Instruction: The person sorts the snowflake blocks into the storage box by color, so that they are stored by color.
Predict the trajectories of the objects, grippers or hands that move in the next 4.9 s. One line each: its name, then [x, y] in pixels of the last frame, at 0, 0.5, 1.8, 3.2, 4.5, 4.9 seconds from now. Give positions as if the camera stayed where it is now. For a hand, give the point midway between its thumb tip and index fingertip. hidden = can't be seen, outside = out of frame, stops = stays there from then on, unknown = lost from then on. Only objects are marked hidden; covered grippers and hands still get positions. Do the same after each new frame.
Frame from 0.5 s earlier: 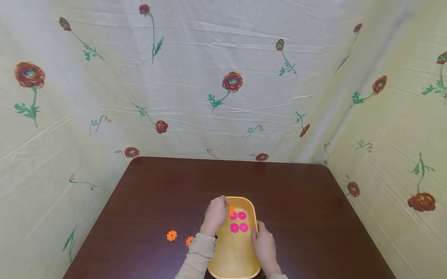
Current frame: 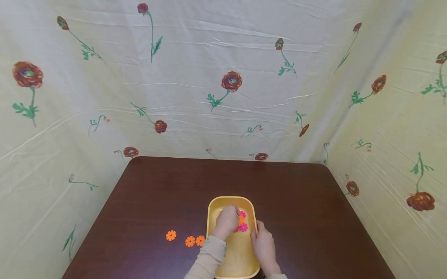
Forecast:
orange snowflake block: [241, 220] [245, 232] [246, 239] stops
left hand: [231, 217] [236, 230] [237, 230] [221, 216] [178, 226] [169, 230]

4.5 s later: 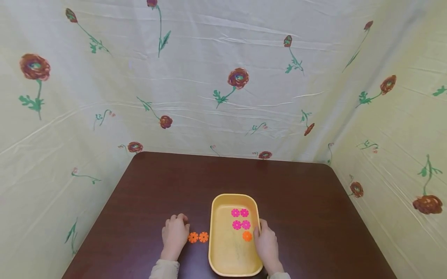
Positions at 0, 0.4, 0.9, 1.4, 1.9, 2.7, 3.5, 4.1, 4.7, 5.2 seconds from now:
orange snowflake block: [176, 230] [176, 230] [176, 230] [176, 230] [177, 228] [201, 211] [236, 213] [241, 226] [240, 235] [239, 237]
left hand: [182, 222] [173, 225] [170, 228] [170, 230] [169, 226] [192, 207] [225, 209] [231, 222] [232, 227] [232, 227]

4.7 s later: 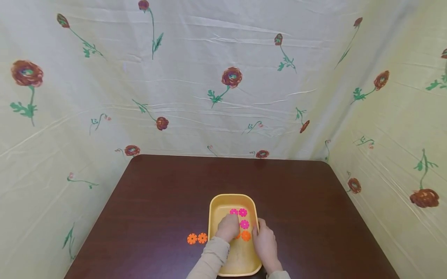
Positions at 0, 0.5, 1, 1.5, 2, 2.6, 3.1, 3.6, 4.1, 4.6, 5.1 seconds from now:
left hand: [229, 227] [229, 227] [230, 226] [225, 217] [204, 211] [195, 224] [191, 233] [187, 237] [185, 238] [184, 237] [183, 227]

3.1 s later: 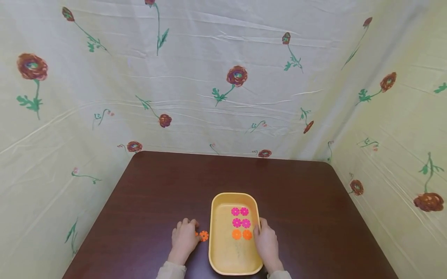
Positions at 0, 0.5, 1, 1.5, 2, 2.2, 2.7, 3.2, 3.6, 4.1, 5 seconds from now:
orange snowflake block: [196, 234] [196, 234] [194, 235] [194, 235] [194, 230] [195, 225] [214, 215] [235, 221] [243, 231] [249, 240] [249, 247]
left hand: [193, 231] [189, 235] [187, 236] [186, 234] [186, 225] [187, 220] [205, 210] [224, 215] [232, 225] [238, 235] [240, 242]

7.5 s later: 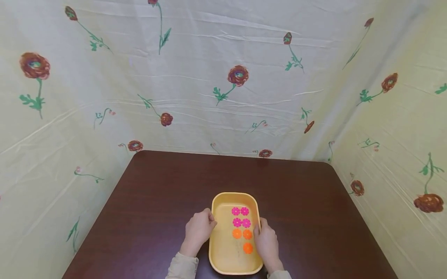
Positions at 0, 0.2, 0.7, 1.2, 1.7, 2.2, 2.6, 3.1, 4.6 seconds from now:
orange snowflake block: [204, 234] [204, 234] [204, 234] [204, 234] [204, 234] [204, 235] [205, 235] [200, 223] [238, 237]
left hand: [207, 221] [204, 223] [198, 226] [198, 232] [199, 234] [198, 235] [197, 233] [191, 219] [231, 229]

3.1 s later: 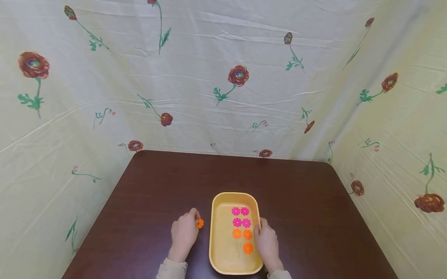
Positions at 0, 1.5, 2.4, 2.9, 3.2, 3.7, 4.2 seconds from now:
orange snowflake block: [200, 223] [239, 237] [240, 248] [239, 249] hidden hidden hidden
left hand: [191, 219] [231, 229] [234, 237] stops

